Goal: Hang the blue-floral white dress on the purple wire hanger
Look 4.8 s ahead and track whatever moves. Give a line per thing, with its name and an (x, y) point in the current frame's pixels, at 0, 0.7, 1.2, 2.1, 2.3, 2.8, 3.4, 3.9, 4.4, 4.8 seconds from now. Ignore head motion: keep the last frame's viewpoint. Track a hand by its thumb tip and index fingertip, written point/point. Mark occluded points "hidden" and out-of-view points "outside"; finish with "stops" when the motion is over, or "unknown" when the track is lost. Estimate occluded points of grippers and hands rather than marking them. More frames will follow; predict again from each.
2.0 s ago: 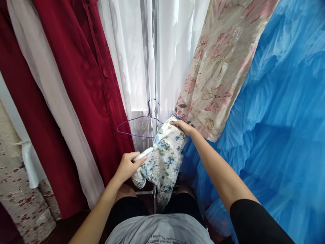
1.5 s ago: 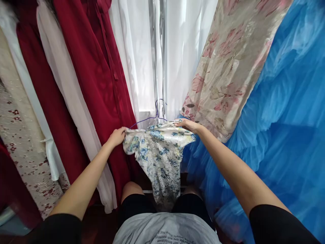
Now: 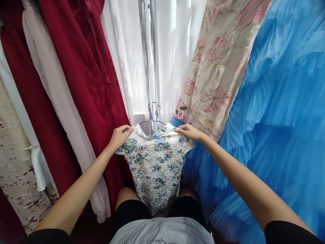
blue-floral white dress: (156, 165) (160, 166) (163, 167) (155, 167) (153, 167) (160, 164) (160, 158) (160, 160) (166, 163) (166, 154)
purple wire hanger: (152, 124) (161, 119) (167, 116) (160, 126) stops
right hand: (175, 129)/(184, 133) (159, 135)/(157, 130) (195, 127)/(194, 130) (163, 168)/(164, 175) (156, 170)/(158, 175) (164, 176)/(166, 182) (163, 128)/(161, 132) (162, 139)/(162, 144) (175, 149)/(173, 152) (168, 151)/(168, 156)

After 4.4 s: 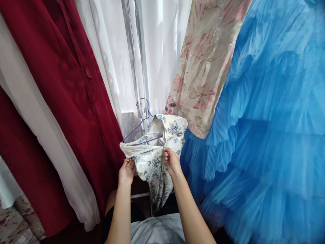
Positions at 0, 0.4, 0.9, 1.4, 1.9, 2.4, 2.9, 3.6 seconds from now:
blue-floral white dress: (156, 161) (157, 153) (178, 163) (168, 172) (148, 199) (179, 180) (145, 192) (142, 164)
left hand: (128, 156)/(130, 159) (129, 169)/(129, 167) (155, 150)/(159, 153) (160, 172)/(158, 175) (150, 167)/(150, 163) (154, 196)/(154, 194) (139, 169)/(134, 174) (119, 136)/(120, 135)
right hand: (165, 147)/(164, 150) (159, 150)/(159, 155) (191, 154)/(192, 159) (175, 154)/(176, 157) (155, 182)/(150, 174) (200, 152)/(202, 154) (147, 196)/(143, 187) (158, 141)/(156, 133)

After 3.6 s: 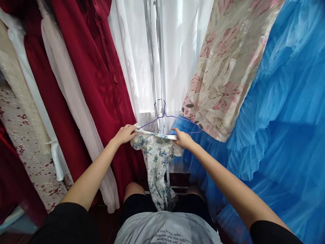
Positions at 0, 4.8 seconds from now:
right hand: (173, 141)/(171, 132) (171, 224)/(157, 195)

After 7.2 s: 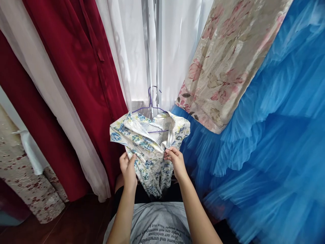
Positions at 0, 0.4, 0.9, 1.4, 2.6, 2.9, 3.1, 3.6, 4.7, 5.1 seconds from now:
blue-floral white dress: (151, 156) (156, 151) (160, 148) (161, 147) (155, 149) (155, 148) (153, 150) (152, 152) (153, 153) (147, 144)
left hand: (135, 155)/(128, 152) (164, 153)/(167, 152) (164, 145)/(164, 152) (165, 151)/(166, 154) (152, 117)/(152, 118) (153, 107)/(153, 108) (154, 112)/(156, 113) (151, 116)/(156, 111) (151, 116)/(153, 110) (108, 114)/(100, 110)
right hand: (167, 150)/(168, 154) (168, 150)/(168, 153) (167, 148)/(168, 150) (169, 150)/(168, 152) (162, 165)/(166, 168) (162, 162)/(164, 164) (160, 137)/(159, 143) (155, 113)/(154, 122) (156, 119)/(157, 123) (151, 137)/(153, 140)

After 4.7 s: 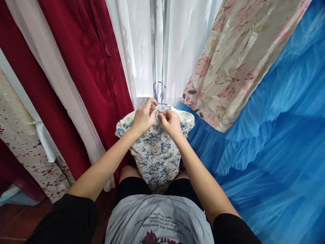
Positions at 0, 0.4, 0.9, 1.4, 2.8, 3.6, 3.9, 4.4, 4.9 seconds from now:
blue-floral white dress: (155, 148) (150, 140) (158, 157) (180, 181) (146, 150) (155, 138) (158, 146) (157, 150) (155, 149)
left hand: (155, 111)/(157, 105) (113, 108)/(106, 104) (152, 137)/(150, 138) (177, 184)/(174, 179) (122, 128)/(124, 128) (129, 107)/(131, 103) (137, 105)/(134, 108) (143, 108)/(138, 113) (144, 110)/(145, 106)
right hand: (160, 115)/(161, 119) (154, 133)/(156, 136) (161, 155)/(162, 152) (185, 150)/(193, 147) (162, 112)/(167, 114) (171, 111)/(171, 112) (179, 110)/(179, 117) (178, 110)/(182, 115) (169, 111)/(172, 112)

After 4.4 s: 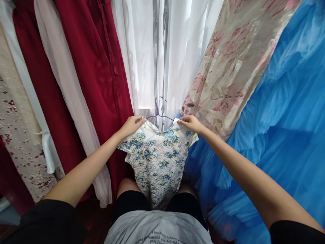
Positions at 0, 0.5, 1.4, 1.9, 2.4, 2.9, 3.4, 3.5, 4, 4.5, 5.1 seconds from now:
blue-floral white dress: (158, 161) (156, 161) (159, 157) (118, 186) (165, 164) (158, 159) (155, 161) (154, 161) (162, 163) (161, 152) (164, 160)
purple wire hanger: (158, 120) (156, 120) (151, 110) (121, 132) (175, 115) (160, 117) (165, 119) stops
left hand: (146, 121)/(141, 125) (147, 122)/(148, 119) (144, 112)/(138, 118) (133, 110)/(136, 131) unknown
right hand: (178, 123)/(182, 127) (170, 123)/(173, 125) (161, 111)/(161, 112) (155, 125)/(154, 124) (196, 126)/(195, 132) (187, 122)/(187, 129) (172, 164)/(171, 168) (159, 170)/(159, 179) (168, 171)/(168, 179) (171, 146)/(169, 152) (170, 124)/(168, 129)

